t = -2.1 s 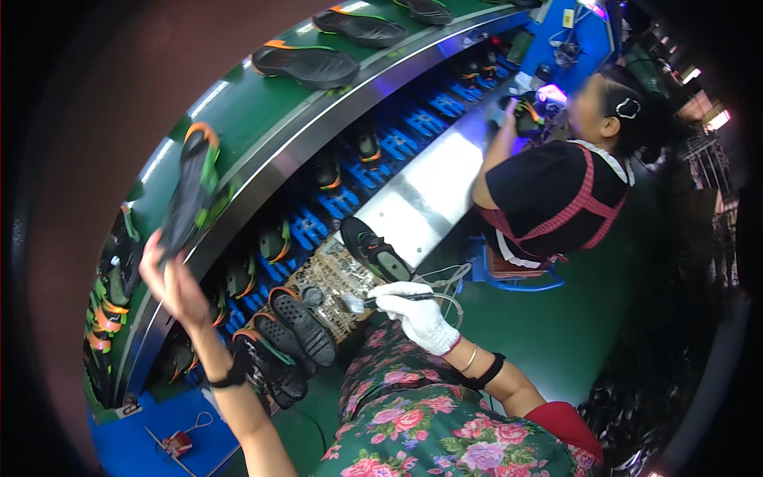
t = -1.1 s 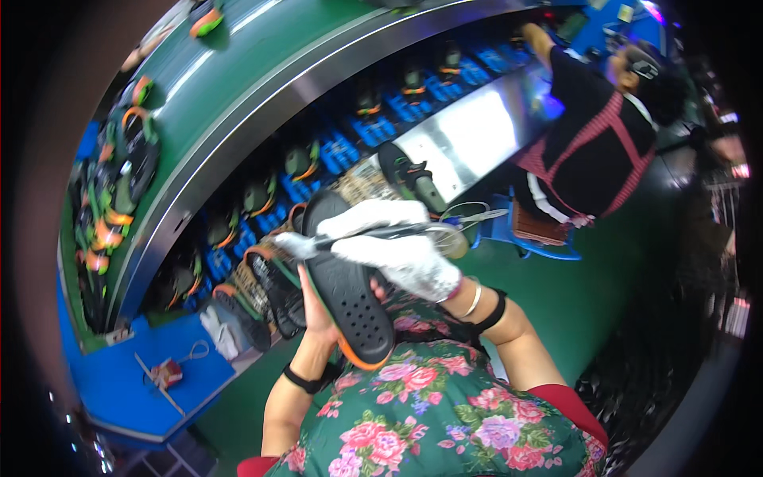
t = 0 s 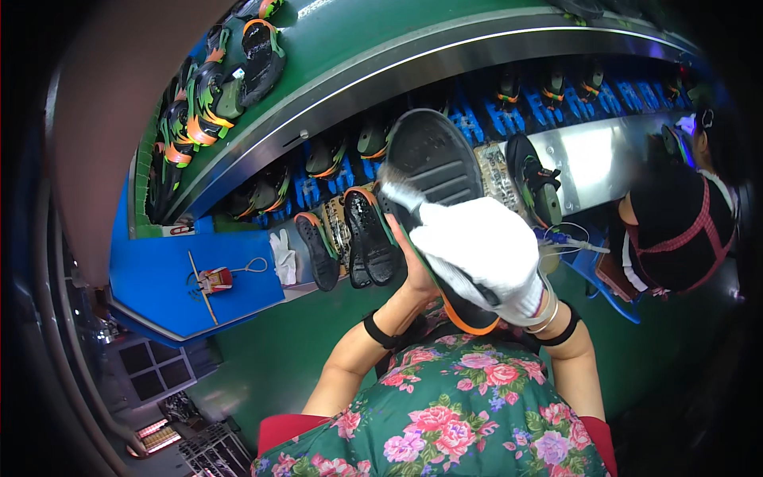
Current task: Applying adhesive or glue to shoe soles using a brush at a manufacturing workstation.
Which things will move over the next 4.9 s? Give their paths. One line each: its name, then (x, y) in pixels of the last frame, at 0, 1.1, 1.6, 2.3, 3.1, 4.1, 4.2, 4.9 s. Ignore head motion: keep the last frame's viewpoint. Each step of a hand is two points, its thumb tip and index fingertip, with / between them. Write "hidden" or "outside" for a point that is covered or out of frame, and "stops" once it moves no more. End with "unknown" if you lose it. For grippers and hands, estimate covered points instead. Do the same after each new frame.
black sole with orange and green trim: (439, 215) (408, 203) (405, 186) (379, 181) (366, 164) (398, 167) (398, 168) (437, 193)
glue brush with feed tube: (432, 236) (441, 264) (451, 267) (458, 277) (466, 277) (473, 266) (473, 267) (457, 280)
left hand: (386, 220)/(450, 197) (365, 216)/(447, 194) (341, 202)/(446, 191) (308, 205)/(420, 180) (328, 179)/(417, 174) (310, 175)/(428, 149) (310, 174)/(429, 148) (345, 157)/(454, 160)
right hand: (431, 240)/(422, 221) (444, 281)/(432, 267) (448, 291)/(437, 275) (457, 289)/(454, 277) (463, 289)/(461, 276) (474, 279)/(475, 269) (472, 279)/(473, 268) (459, 296)/(452, 289)

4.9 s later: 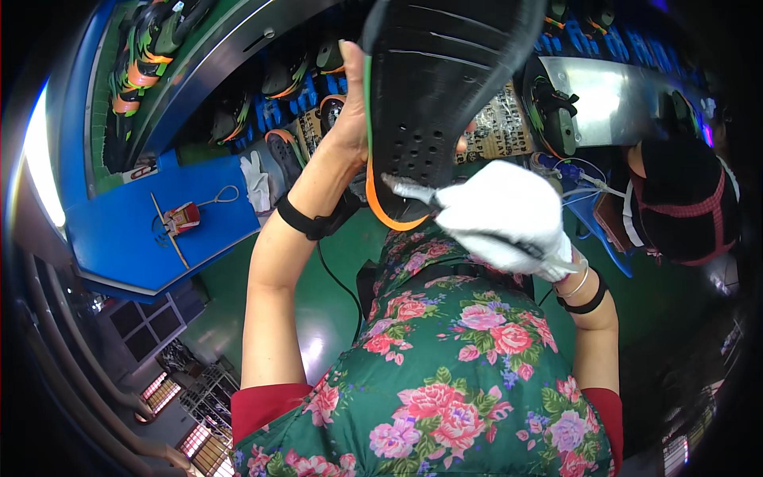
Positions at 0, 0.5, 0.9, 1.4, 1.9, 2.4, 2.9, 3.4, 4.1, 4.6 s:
black sole with orange and green trim: (432, 95) (449, 119) (431, 131) (425, 143) (415, 122) (425, 116) (400, 93) (365, 85) (356, 67) (387, 63)
glue brush with feed tube: (455, 209) (450, 229) (498, 154) (489, 179) (449, 130) (452, 98) (409, 140) (440, 132) (443, 160) (467, 167)
left hand: (309, 51)/(456, 57) (390, 55)/(454, 83) (402, 110)/(454, 111) (345, 126)/(429, 112) (359, 133)/(442, 115) (376, 132)/(448, 120) (356, 116)/(441, 100) (322, 105)/(434, 57) (309, 89)/(412, 40) (328, 91)/(410, 55)
right hand: (456, 230)/(448, 221) (453, 248)/(436, 240) (494, 165)/(491, 146) (481, 191)/(481, 175) (446, 160)/(430, 140) (445, 128)/(438, 109) (421, 170)/(402, 149) (442, 162)/(439, 142) (444, 182)/(443, 169) (459, 183)/(467, 166)

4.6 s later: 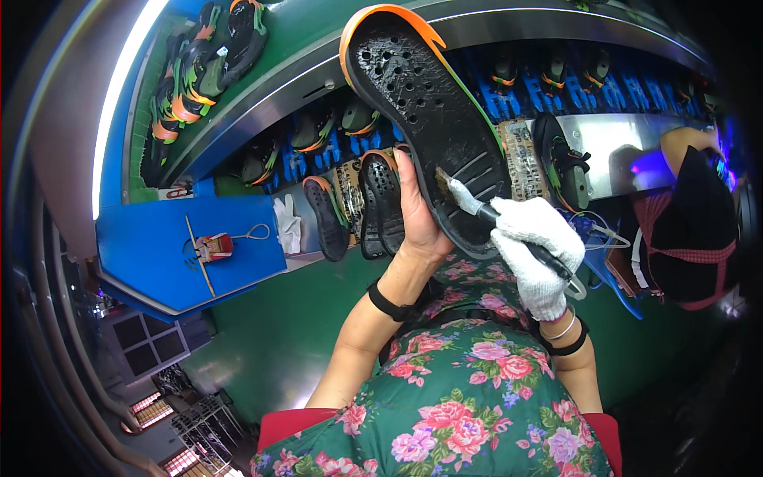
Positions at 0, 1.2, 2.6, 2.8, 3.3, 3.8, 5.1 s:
black sole with orange and green trim: (435, 131) (431, 135) (467, 141) (458, 167) (339, 112) (256, 48) (256, 48)
glue brush with feed tube: (501, 223) (489, 244) (467, 265) (502, 202) (550, 200) (523, 215) hidden
left hand: (386, 151)/(451, 123) (369, 148)/(468, 117) (403, 136)/(455, 137) (403, 161)/(464, 161) (268, 138)/(376, 90) (268, 66)/(274, 66) (253, 119)/(233, 110)
right hand: (493, 237)/(501, 223) (488, 261)/(489, 246) (468, 282)/(465, 270) (499, 211)/(498, 196) (552, 213)/(556, 195) (517, 218)/(515, 203) (576, 185)/(577, 164)

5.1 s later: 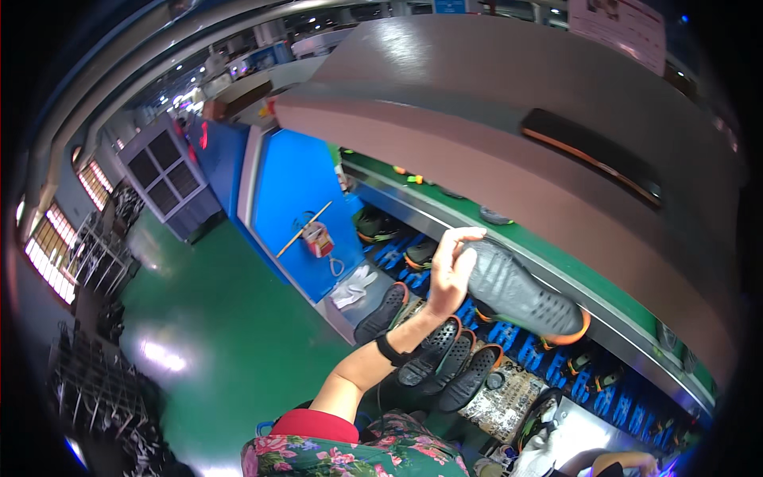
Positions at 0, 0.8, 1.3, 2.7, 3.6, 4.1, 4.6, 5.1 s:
black sole with orange and green trim: (522, 292) (448, 373) (466, 353) (459, 368) (452, 364) (462, 351) (473, 340) (476, 333)
glue brush with feed tube: hidden (484, 356) (490, 355) (469, 375) (478, 383) (460, 395) (464, 396) (465, 402)
left hand: (471, 255)/(469, 239) (435, 344)/(465, 373) (444, 328)/(481, 353) (430, 348)/(467, 365) (428, 340)/(463, 364) (435, 321)/(482, 364) (445, 312)/(491, 358) (440, 301)/(494, 346)
right hand: (536, 437)/(548, 426) (490, 364)/(489, 349) (484, 355)/(488, 340) (468, 389)/(481, 374) (462, 393)/(473, 379) (452, 401)/(461, 389) (448, 405)/(457, 392) (453, 410)/(463, 400)

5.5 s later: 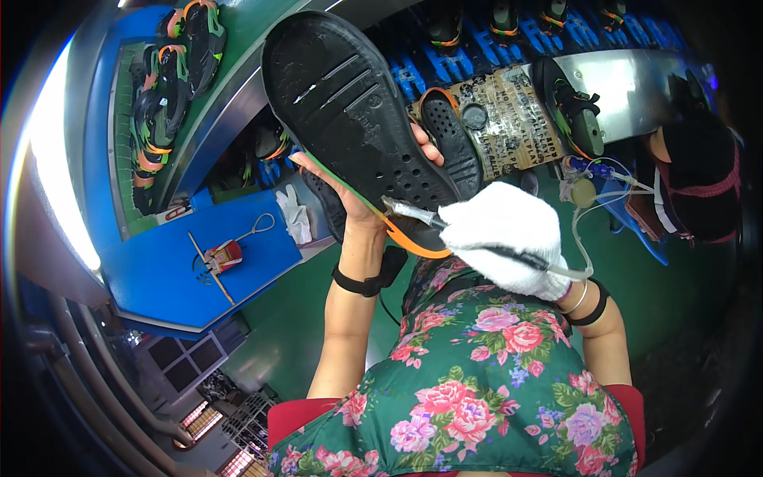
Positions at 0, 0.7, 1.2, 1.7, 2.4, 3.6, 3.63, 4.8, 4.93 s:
black sole with orange and green trim: (361, 137) (365, 129) (372, 121) (388, 115) (385, 125) (454, 130) (460, 129) (449, 159) (430, 153)
glue brush with feed tube: (455, 229) (470, 241) (479, 241) (488, 238) (487, 261) (489, 266) (493, 259) (508, 196) (498, 196)
left hand: (285, 169)/(400, 107) (281, 158)/(412, 120) (283, 152)/(419, 113) (290, 139)/(426, 97) (341, 138)/(444, 127) (335, 102)/(480, 104) (341, 100)/(482, 110) (395, 158)/(449, 136) (368, 172)/(431, 142)
right hand: (457, 249)/(452, 238) (472, 255)/(472, 246) (477, 259)/(476, 252) (486, 252)/(486, 243) (483, 268)/(483, 264) (499, 277)/(488, 269) (499, 280)/(491, 270) (499, 200)/(496, 190) (490, 202)/(487, 192)

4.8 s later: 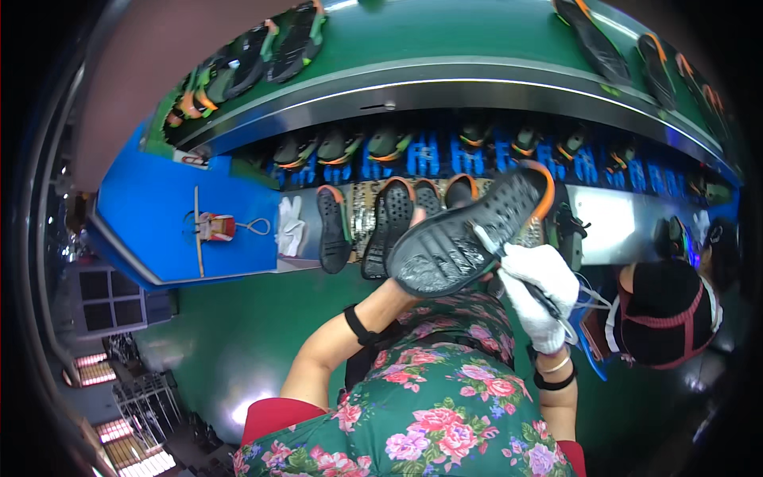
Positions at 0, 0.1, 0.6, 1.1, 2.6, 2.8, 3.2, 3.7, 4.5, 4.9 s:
black sole with orange and green trim: (471, 233) (464, 222) (467, 237) (470, 230) (444, 173) (444, 174) (453, 179) (477, 201) (489, 208) (484, 241)
glue brush with feed tube: (515, 271) (511, 267) (521, 221) (504, 242) (494, 259) (471, 293) (486, 287) (468, 301) (504, 281) (564, 216)
left hand: (431, 215)/(478, 215) (409, 217)/(469, 214) (426, 231)/(481, 231) (430, 234)/(483, 239) (407, 166)/(486, 153) (402, 170)/(484, 158) (407, 173)/(482, 167) (423, 173)/(492, 197) (445, 188)/(496, 203) (450, 218)/(498, 237)
right hand: (506, 272)/(509, 263) (502, 270)/(506, 261) (510, 248)/(510, 223) (493, 269)/(490, 243) (483, 281)/(488, 269) (471, 306)/(473, 293) (477, 297)/(481, 288) (464, 319)/(459, 308) (503, 290)/(506, 272) (546, 219)/(550, 209)

